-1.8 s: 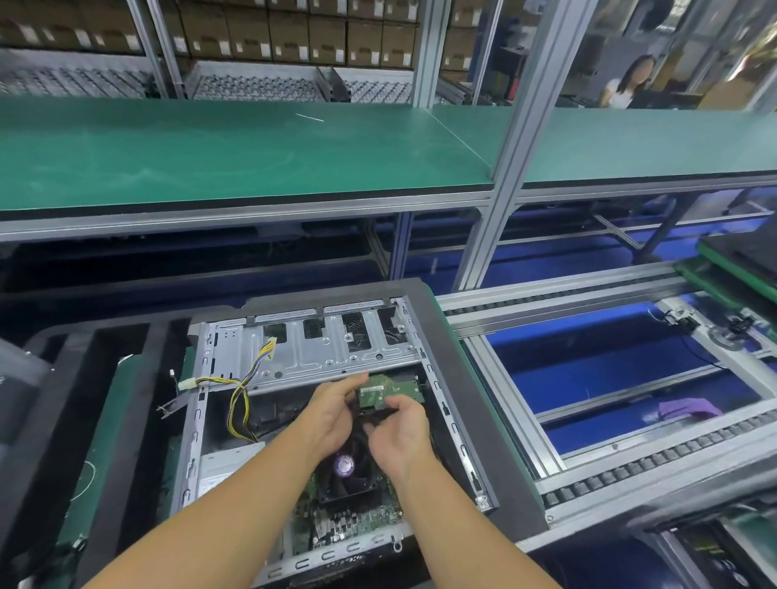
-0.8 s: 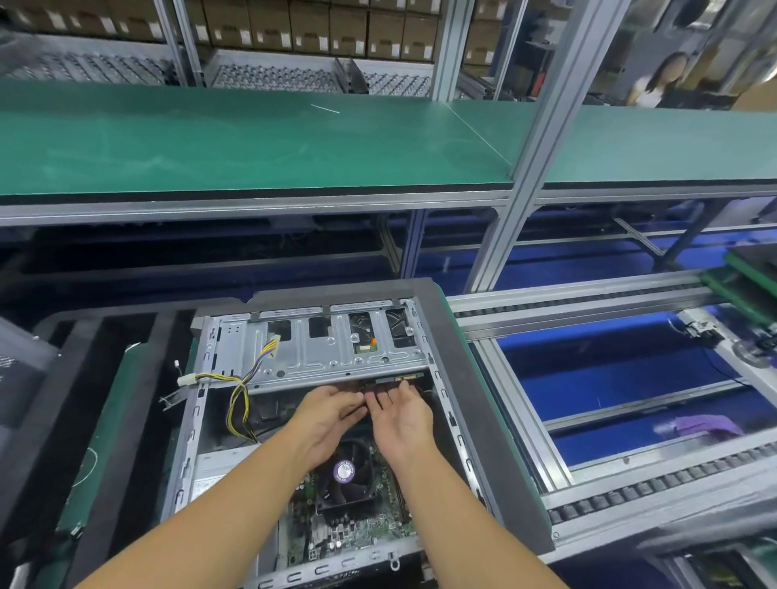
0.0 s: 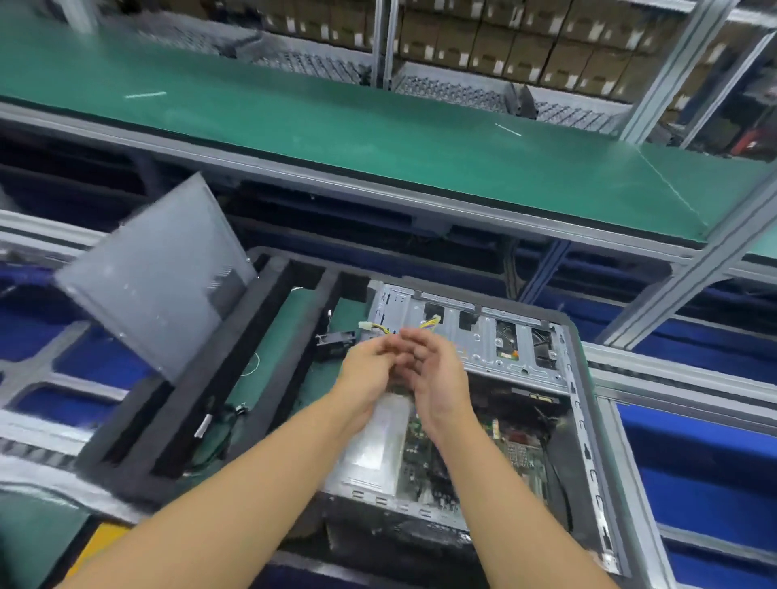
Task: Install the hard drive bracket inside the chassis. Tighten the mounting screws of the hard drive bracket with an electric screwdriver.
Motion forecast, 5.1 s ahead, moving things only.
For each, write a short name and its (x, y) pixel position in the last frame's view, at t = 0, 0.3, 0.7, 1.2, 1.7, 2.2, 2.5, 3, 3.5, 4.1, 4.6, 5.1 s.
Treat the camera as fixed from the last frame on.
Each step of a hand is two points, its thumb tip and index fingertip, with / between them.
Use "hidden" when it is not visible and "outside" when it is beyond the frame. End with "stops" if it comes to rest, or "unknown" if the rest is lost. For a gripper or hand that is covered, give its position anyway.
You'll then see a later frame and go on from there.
black corded electric screwdriver: hidden outside outside outside outside (65, 490) (200, 473) (271, 405) (291, 357) (296, 363) (300, 366) (305, 366)
left hand: (400, 365)/(419, 350) (244, 376)/(258, 354) outside/(2, 491) outside outside (97, 456)/(150, 451) (232, 433)/(255, 436) (280, 404)/(287, 403) (280, 421)/(294, 421) (290, 438)/(312, 423) (308, 429)/(323, 422) (277, 418)/(269, 407)
right hand: (417, 337)/(397, 336) (257, 346)/(243, 342) (22, 498)/(27, 478) outside/(2, 572) outside (57, 523)/(121, 485) (191, 493)/(230, 452) (263, 415)/(294, 386) (283, 371)/(310, 353) (286, 371)/(311, 360) (293, 371)/(315, 363) (296, 372)/(330, 346)

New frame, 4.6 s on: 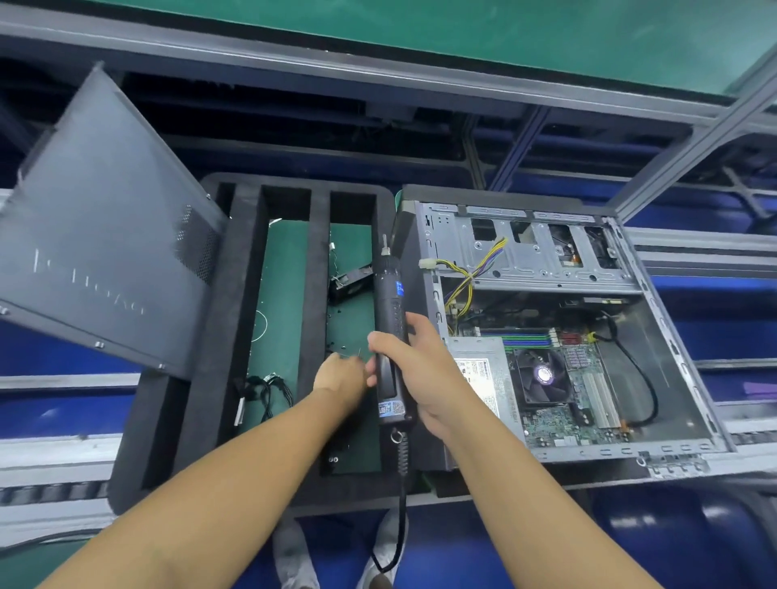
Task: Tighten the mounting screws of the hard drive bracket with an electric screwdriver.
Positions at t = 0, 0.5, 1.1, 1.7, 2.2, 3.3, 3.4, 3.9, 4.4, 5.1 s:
black corded electric screwdriver: (391, 336) (412, 339) (444, 352) (495, 301) (505, 275) (579, 272) (584, 275) (609, 277) (769, 256) outside
small silver screw: hidden hidden hidden hidden hidden (406, 332) (408, 334) (426, 331) hidden hidden
left hand: (358, 380)/(367, 368) (344, 387)/(332, 379) (349, 326)/(351, 322) (338, 317)/(353, 309) (339, 317)/(342, 304) (401, 338)/(409, 335) (402, 337)/(411, 338) (421, 343)/(425, 337) (529, 329)/(538, 315) (619, 254)/(624, 242)
right hand: (367, 339)/(382, 321) (385, 344)/(402, 298) (449, 366)/(405, 309) (455, 288)/(449, 260) (463, 260)/(482, 230) (519, 239)/(547, 222) (525, 241)/(546, 224) (530, 250)/(567, 231) (681, 214)/(729, 194) (731, 120)/(758, 109)

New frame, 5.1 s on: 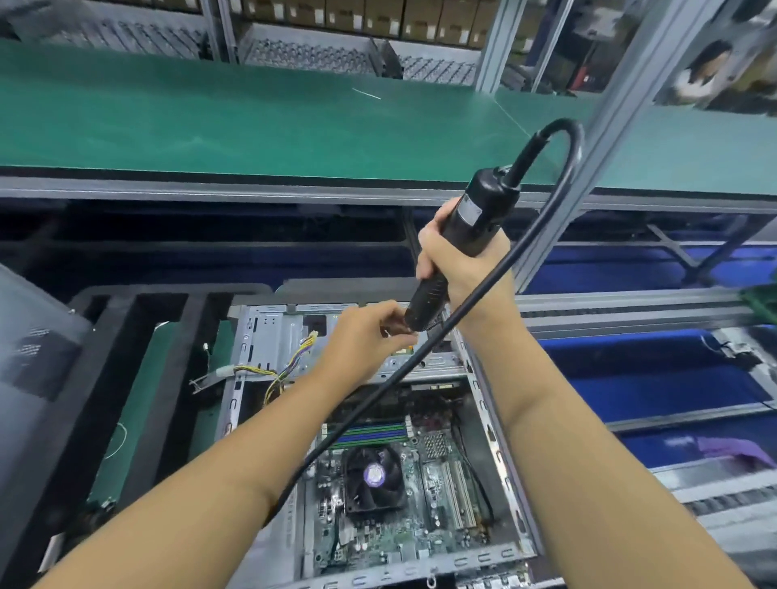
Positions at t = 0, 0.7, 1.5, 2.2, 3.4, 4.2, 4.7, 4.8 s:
black corded electric screwdriver: (458, 249) (418, 271) (429, 266) (425, 258) (428, 273) stops
left hand: (415, 343)/(409, 333) (396, 353)/(404, 342) (384, 400)/(380, 414) (405, 377)/(405, 378) stops
right hand: (418, 232)/(434, 222) (392, 255)/(402, 255) (398, 251)/(410, 250) (395, 245)/(408, 245) (398, 257)/(408, 258) (398, 261)/(409, 261) stops

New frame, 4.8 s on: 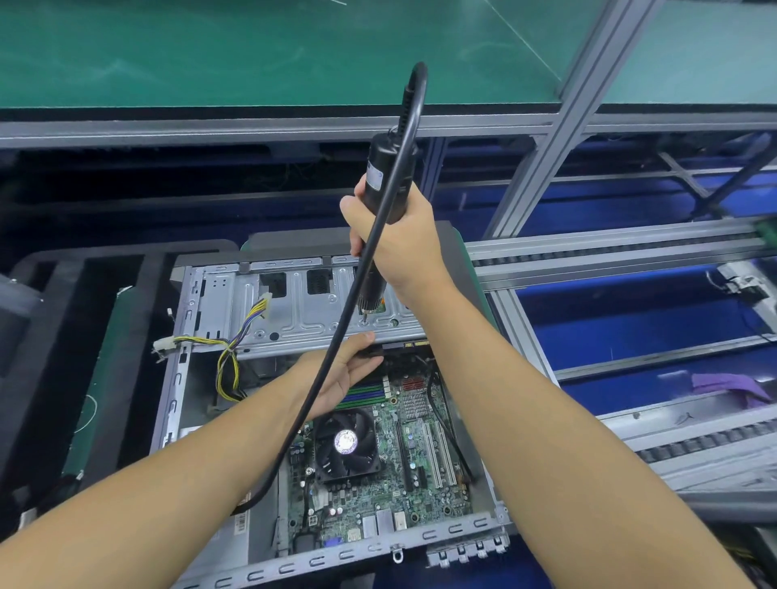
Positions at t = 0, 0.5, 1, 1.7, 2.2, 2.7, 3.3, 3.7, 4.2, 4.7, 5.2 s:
black corded electric screwdriver: (382, 220) (378, 225) (370, 232) (361, 209) (103, 254) (62, 364) (103, 374) (92, 376) (119, 374) (23, 379) (19, 394)
small silver screw: hidden hidden hidden hidden hidden hidden hidden hidden hidden (108, 445) (87, 451)
left hand: (376, 336)/(376, 339) (376, 334)/(376, 338) (377, 336)/(373, 337) (373, 352)/(375, 361) (116, 378)/(138, 381) (111, 447)/(130, 439) (177, 405)/(177, 402) (187, 409)/(197, 395) (170, 399)/(164, 408) (95, 447)/(116, 440) (91, 460)/(84, 455)
right hand: (345, 207)/(359, 205) (341, 219)/(353, 213) (333, 232)/(344, 225) (313, 208)/(323, 196) (33, 246)/(34, 219) (24, 355)/(10, 341) (71, 363)/(68, 350) (60, 365)/(57, 354) (95, 361)/(88, 351) (8, 342)/outside outside

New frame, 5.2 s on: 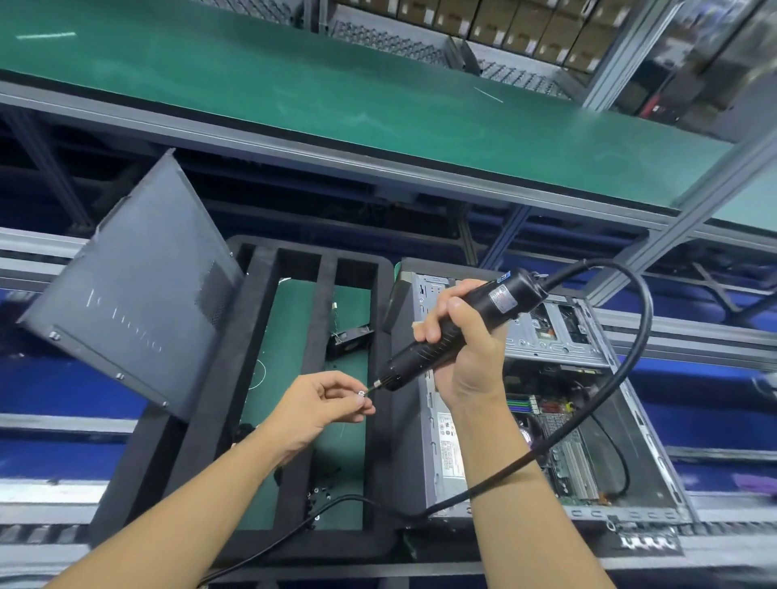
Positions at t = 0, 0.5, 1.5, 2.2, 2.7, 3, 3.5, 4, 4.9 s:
black corded electric screwdriver: (459, 330) (477, 342) (465, 339) (454, 303) (485, 298) (516, 290) (595, 309) (752, 318) (686, 285)
small silver screw: (363, 393) (374, 398) (378, 396) hidden hidden hidden hidden hidden (649, 340)
left hand: (363, 402)/(363, 396) (375, 407)/(375, 401) (382, 407)/(375, 400) (396, 383)/(394, 378) (421, 386)/(422, 382) (428, 376)/(431, 369) (462, 381)/(474, 362) (597, 385)/(606, 376) (575, 346)/(583, 352)
right hand: (438, 301)/(451, 293) (462, 311)/(473, 303) (444, 311)/(457, 305) (418, 293)/(447, 273) (458, 279)/(500, 261) (500, 266)/(514, 245) (592, 263)/(601, 257) (753, 278)/(758, 272) (659, 255)/(671, 266)

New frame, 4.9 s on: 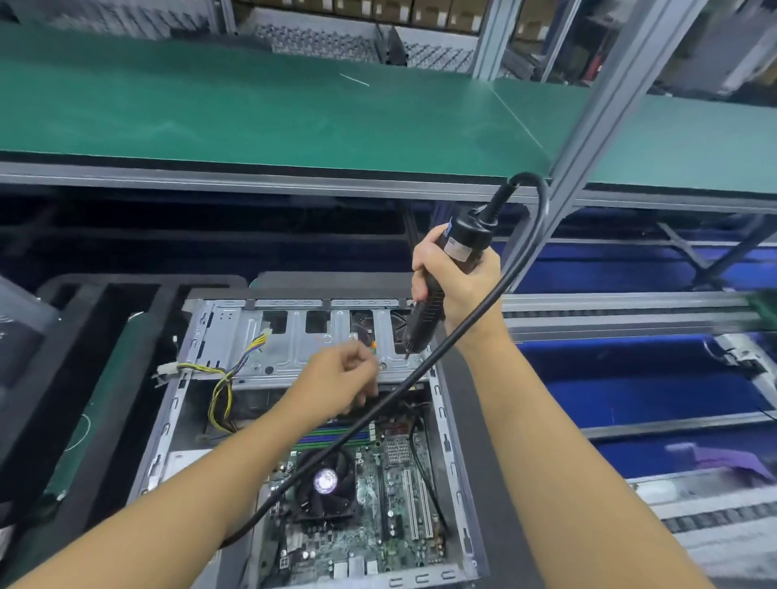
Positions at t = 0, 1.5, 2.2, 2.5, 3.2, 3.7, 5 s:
black corded electric screwdriver: (446, 282) (456, 263) (443, 261) (441, 260) (398, 235) (142, 253) (124, 376)
small silver screw: (407, 357) (405, 327) (404, 329) (404, 328) hidden hidden hidden
left hand: (374, 364)/(377, 372) (396, 372)/(392, 381) (396, 373)/(392, 382) (397, 372)/(392, 380) (383, 402)/(383, 407) (140, 368)/(148, 385) (137, 525)/(152, 524)
right hand: (414, 249)/(419, 261) (434, 232)/(438, 236) (419, 236)/(422, 244) (413, 238)/(415, 244) (376, 202)/(376, 204) (129, 215)/(99, 217) (108, 348)/(97, 359)

